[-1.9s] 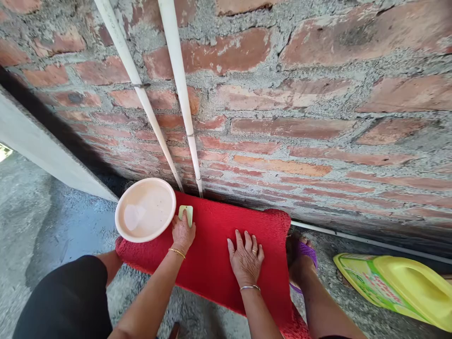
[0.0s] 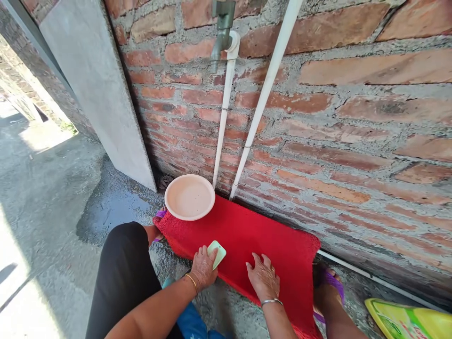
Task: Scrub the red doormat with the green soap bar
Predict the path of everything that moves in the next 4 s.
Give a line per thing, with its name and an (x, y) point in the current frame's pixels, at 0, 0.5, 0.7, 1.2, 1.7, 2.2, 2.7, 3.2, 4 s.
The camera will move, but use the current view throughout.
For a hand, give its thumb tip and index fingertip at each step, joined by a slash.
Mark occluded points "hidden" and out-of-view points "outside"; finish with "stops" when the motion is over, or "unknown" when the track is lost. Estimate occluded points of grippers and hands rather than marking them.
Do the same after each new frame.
green soap bar: (216, 253) (205, 250) (205, 249) (213, 251) (225, 259) (199, 248) (174, 236) (211, 253) (192, 235)
left hand: (211, 265)/(213, 245) (204, 263)/(203, 244) (206, 260)/(203, 243) (213, 261)/(210, 243) (220, 270)/(220, 249) (200, 264)/(198, 247) (183, 243)/(174, 233) (209, 266)/(210, 248) (197, 246)/(194, 233)
right hand: (251, 262)/(252, 254) (255, 277)/(257, 267) (255, 277)/(257, 267) (255, 278)/(258, 267) (255, 278)/(257, 267) (255, 277)/(257, 267) (255, 277)/(257, 267) (254, 277)/(256, 267) (256, 280)/(258, 268)

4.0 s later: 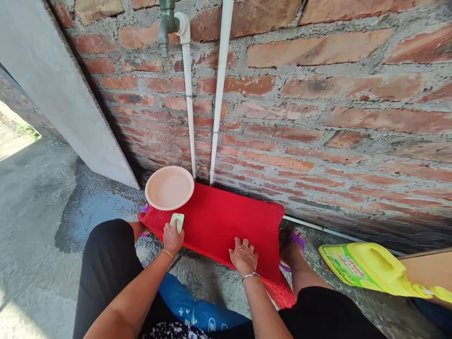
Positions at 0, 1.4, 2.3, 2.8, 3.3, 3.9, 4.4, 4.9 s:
green soap bar: (177, 222) (207, 224) (207, 222) (211, 254) (224, 240) (206, 236) (217, 241) (219, 240)
left hand: (182, 232)/(178, 221) (207, 234)/(205, 215) (204, 232)/(205, 219) (207, 263)/(216, 247) (180, 226)/(180, 213) (183, 233)/(181, 214) stops
right hand: (234, 249)/(236, 239) (220, 186)/(223, 191) (214, 206)/(208, 196) (212, 264)/(208, 240) (222, 250)/(229, 234) (208, 250)/(214, 232) (218, 253)/(227, 236) unknown

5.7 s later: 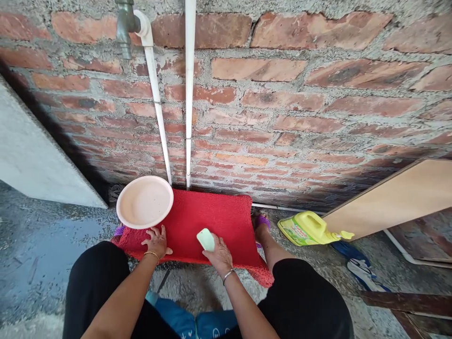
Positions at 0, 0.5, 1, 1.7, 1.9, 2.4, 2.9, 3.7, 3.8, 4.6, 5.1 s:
green soap bar: (206, 240) (202, 236) (247, 238) (248, 239) (221, 230) (211, 228) (197, 229) (224, 228) (207, 228) (240, 233) (186, 220)
right hand: (206, 252)/(211, 234) (201, 247)/(206, 231) (239, 238)/(251, 237) (239, 238)/(250, 237) (215, 235)/(224, 228) (209, 236)/(215, 226) (194, 237)/(199, 226) (216, 232)/(225, 228) (202, 235)/(209, 228) (231, 233)/(240, 234) (186, 230)/(186, 220)

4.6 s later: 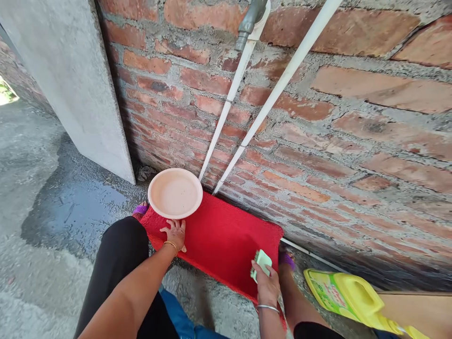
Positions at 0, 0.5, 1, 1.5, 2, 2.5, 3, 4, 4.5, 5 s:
green soap bar: (263, 264) (207, 225) (258, 252) (206, 222) (258, 247) (210, 217) (250, 236) (258, 235) (212, 208) (261, 233)
right hand: (252, 259)/(261, 264) (205, 235)/(207, 225) (247, 246)/(253, 247) (204, 230)/(206, 221) (248, 242)/(256, 247) (208, 226)/(211, 218) (235, 230)/(242, 230) (248, 233)/(255, 236) (210, 215)/(214, 210) (252, 229)/(257, 233)

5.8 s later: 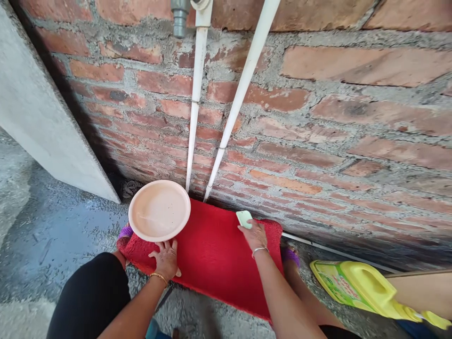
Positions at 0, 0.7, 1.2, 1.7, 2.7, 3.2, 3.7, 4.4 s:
green soap bar: (244, 219) (252, 235) (220, 235) (196, 229) (204, 299) (157, 253) (174, 254) (167, 267)
left hand: (176, 278)/(175, 241) (177, 277)/(174, 239) (179, 275)/(174, 240) (177, 270)/(175, 242) (201, 316)/(206, 274) (160, 259)/(148, 254) (176, 264)/(166, 248) (172, 277)/(161, 263)
right hand: (239, 226)/(245, 222) (248, 241)/(255, 238) (216, 242)/(223, 237) (189, 237)/(196, 228) (206, 314)/(197, 285) (237, 282)/(242, 266) stops

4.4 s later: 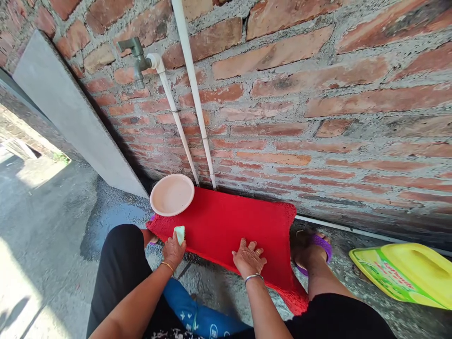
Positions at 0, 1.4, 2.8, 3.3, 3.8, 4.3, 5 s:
green soap bar: (179, 235) (213, 243) (182, 231) (214, 246) (219, 248) (202, 227) (179, 232)
left hand: (182, 242)/(175, 233) (214, 254)/(209, 237) (185, 237)/(179, 230) (215, 258)/(211, 242) (211, 251)/(206, 241) (206, 236)/(200, 227) (182, 239)/(176, 232)

